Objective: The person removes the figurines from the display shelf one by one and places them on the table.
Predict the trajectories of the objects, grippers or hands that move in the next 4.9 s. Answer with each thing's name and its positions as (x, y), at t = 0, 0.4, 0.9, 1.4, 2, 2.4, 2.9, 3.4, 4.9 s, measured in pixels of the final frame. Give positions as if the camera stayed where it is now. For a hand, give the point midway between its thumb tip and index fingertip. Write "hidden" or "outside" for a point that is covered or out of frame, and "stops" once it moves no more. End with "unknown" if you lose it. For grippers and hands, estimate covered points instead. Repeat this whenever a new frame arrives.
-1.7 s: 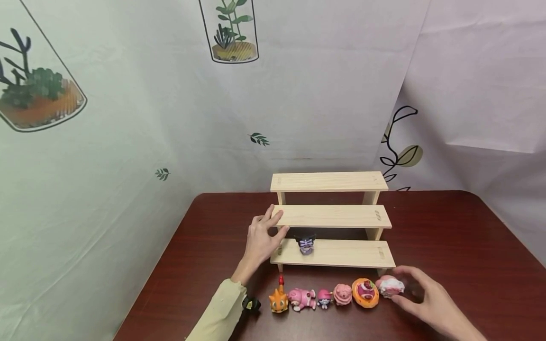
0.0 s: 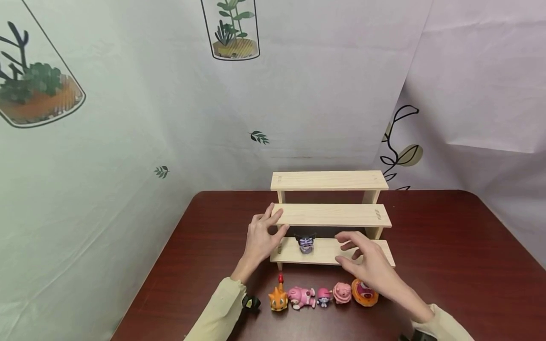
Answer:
black and purple figurine: (306, 244) (306, 244) (306, 244) (306, 244) (306, 243) (306, 243) (308, 243) (315, 246) (345, 256)
right hand: (335, 251) (322, 247) (313, 244) (306, 243) (301, 245) (301, 244) (303, 245) (310, 248) (344, 259)

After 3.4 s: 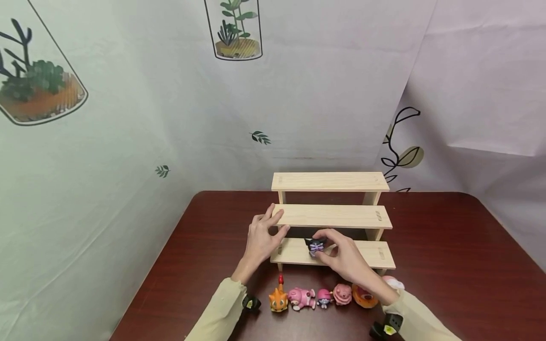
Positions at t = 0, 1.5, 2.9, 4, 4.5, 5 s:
black and purple figurine: (316, 246) (346, 257) (390, 261) (413, 266) (415, 271) (416, 276)
right hand: (311, 249) (344, 260) (389, 265) (412, 270) (414, 275) (416, 279)

